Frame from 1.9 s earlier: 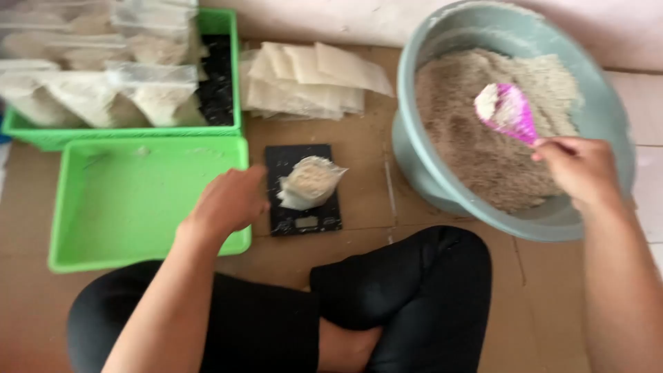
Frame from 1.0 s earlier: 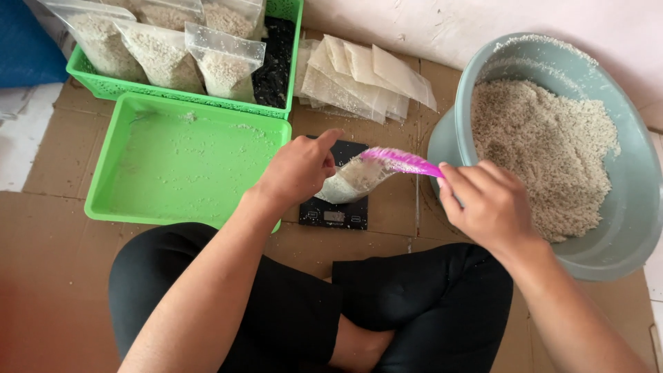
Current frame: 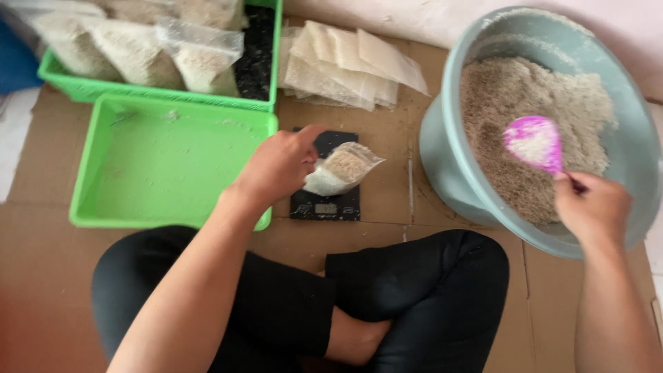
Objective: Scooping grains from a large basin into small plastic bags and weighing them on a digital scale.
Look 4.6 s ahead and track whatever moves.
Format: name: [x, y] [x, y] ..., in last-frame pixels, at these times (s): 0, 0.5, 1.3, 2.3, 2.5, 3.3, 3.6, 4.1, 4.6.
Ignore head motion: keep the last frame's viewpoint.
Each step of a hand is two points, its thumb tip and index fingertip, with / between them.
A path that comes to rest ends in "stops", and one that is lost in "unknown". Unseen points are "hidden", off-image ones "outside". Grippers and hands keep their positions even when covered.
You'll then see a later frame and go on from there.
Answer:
pink plastic scoop: [538, 146] [503, 157] [540, 159] [383, 154] [393, 151] [485, 181] [509, 189] stops
left hand: [306, 165]/[326, 132] [307, 173]/[315, 139] [309, 169]/[321, 130] [315, 167]/[324, 124] [314, 167]/[325, 124] [310, 164]/[328, 130] [319, 162]/[327, 125] [316, 163]/[328, 125] [312, 157]/[326, 135]
right hand: [561, 177]/[561, 177] [520, 175]/[523, 185] [564, 188]/[555, 194] [425, 174]/[423, 165] [440, 175]/[438, 162] [488, 166]/[488, 154] [379, 158]/[379, 154] [386, 159]/[383, 160] [382, 156]/[377, 156]

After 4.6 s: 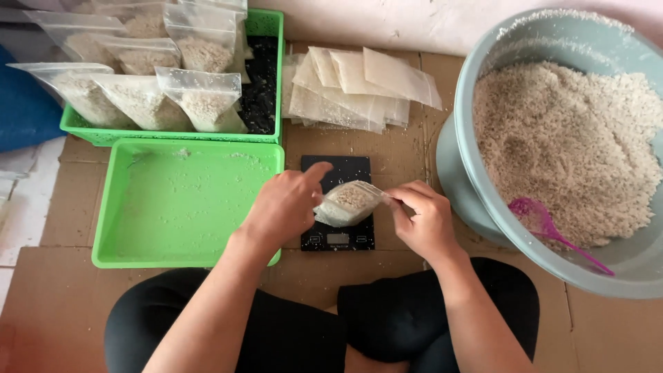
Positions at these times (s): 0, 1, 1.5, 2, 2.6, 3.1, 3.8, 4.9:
left hand: [314, 200]/[327, 176] [352, 206]/[346, 153] [341, 205]/[342, 149] [344, 205]/[350, 159] [337, 221]/[349, 163] [325, 221]/[333, 167] [318, 209]/[326, 176] [320, 206]/[328, 159]
right hand: [389, 197]/[382, 198] [362, 200]/[364, 195] [363, 201]/[365, 194] [372, 199]/[369, 198] [366, 213]/[371, 183] [385, 217]/[379, 179] [385, 213]/[389, 193] [390, 200]/[389, 199]

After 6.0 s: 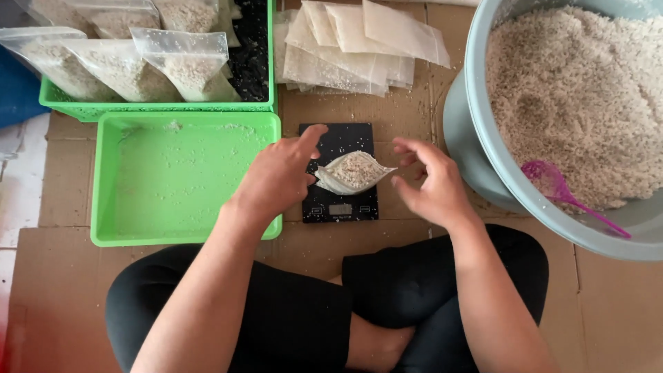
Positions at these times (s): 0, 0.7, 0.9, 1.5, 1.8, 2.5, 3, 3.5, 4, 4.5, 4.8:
clear plastic bag of grains: [351, 173] [351, 173] [351, 173] [439, 191] [656, 274] outside outside outside outside outside outside
left hand: [309, 183]/[319, 141] [332, 143]/[326, 123] [362, 172]/[355, 136] [441, 162]/[430, 183] outside [437, 232]/[441, 186] [407, 225]/[405, 182] [400, 220]/[398, 174] stops
right hand: [394, 179]/[393, 144] [400, 200]/[405, 153] [398, 198]/[403, 153] [405, 239]/[419, 160] [532, 297]/[574, 226] outside outside outside outside outside outside

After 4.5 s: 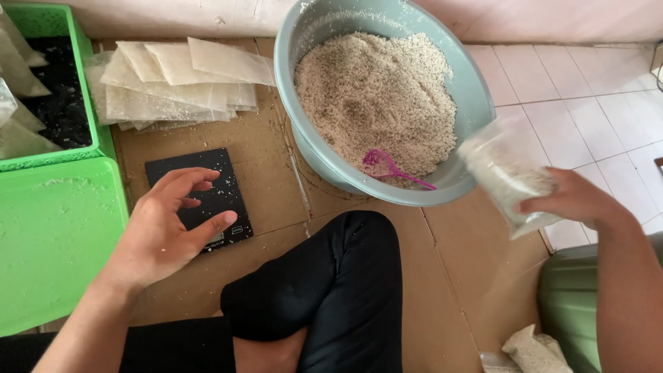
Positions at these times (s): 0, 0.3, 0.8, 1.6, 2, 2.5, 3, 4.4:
clear plastic bag of grains: [508, 176] [509, 174] [400, 163] [219, 167] [196, 177] [188, 188] [195, 194] [198, 190]
left hand: [230, 218]/[220, 178] [229, 217]/[219, 176] [305, 211]/[303, 174] [185, 168]/[186, 165] [163, 187]/[168, 186] [149, 203]/[157, 205] [142, 219]/[139, 215] [187, 190]/[174, 139]
right hand: [515, 209]/[522, 180] [513, 211]/[513, 185] [365, 217]/[376, 176] [251, 169]/[251, 154] [228, 170]/[226, 167] [223, 173]/[220, 171] [237, 197]/[230, 156] [210, 182]/[210, 172]

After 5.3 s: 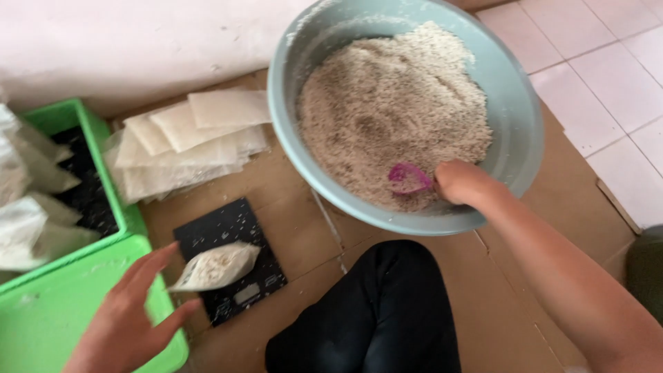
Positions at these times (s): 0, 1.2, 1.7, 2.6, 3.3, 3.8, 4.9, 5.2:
pink plastic scoop: [412, 179] [401, 141] [241, 223] [209, 255] [301, 161] [403, 113] [404, 150] [398, 140]
left hand: [194, 306]/[173, 246] [174, 301]/[151, 268] [176, 281]/[151, 254] [165, 277]/[123, 254] [146, 278]/[120, 255] [169, 306]/[151, 280] [176, 305]/[155, 282] [169, 291]/[157, 270]
right hand: [438, 185]/[449, 192] [447, 166]/[445, 154] [289, 231]/[274, 224] [256, 256]/[242, 253] [344, 202]/[342, 183] [434, 135]/[438, 131] [433, 168]/[435, 164] [439, 161]/[442, 165]

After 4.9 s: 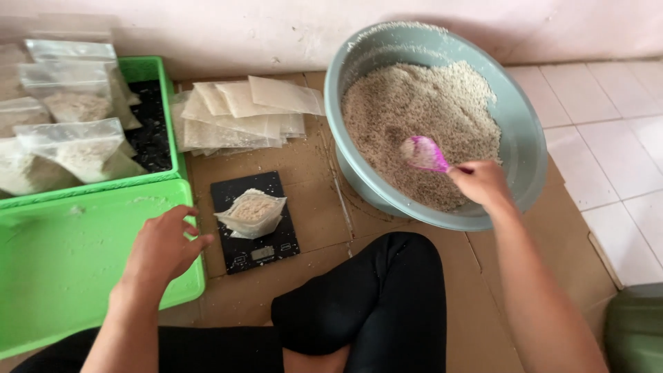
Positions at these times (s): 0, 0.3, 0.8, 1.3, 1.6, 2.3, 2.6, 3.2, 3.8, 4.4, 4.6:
pink plastic scoop: [427, 154] [426, 141] [301, 168] [269, 176] [264, 186] [315, 149] [429, 103] [421, 156] [425, 162] [355, 151] [292, 167]
left hand: [211, 238]/[196, 216] [211, 222]/[204, 204] [225, 214]/[211, 192] [220, 204]/[208, 175] [220, 203]/[203, 172] [224, 205]/[210, 176] [215, 188]/[195, 167] [181, 178]/[152, 159] [183, 184]/[157, 166] [223, 207]/[206, 184] [231, 208]/[217, 188]
right hand: [449, 172]/[450, 171] [457, 163]/[458, 168] [339, 193]/[337, 186] [306, 186]/[306, 180] [304, 189]/[301, 182] [352, 175]/[353, 166] [451, 136]/[449, 134] [441, 169]/[444, 177] [447, 176]/[446, 174] [394, 183]/[392, 180] [333, 187]/[331, 181]

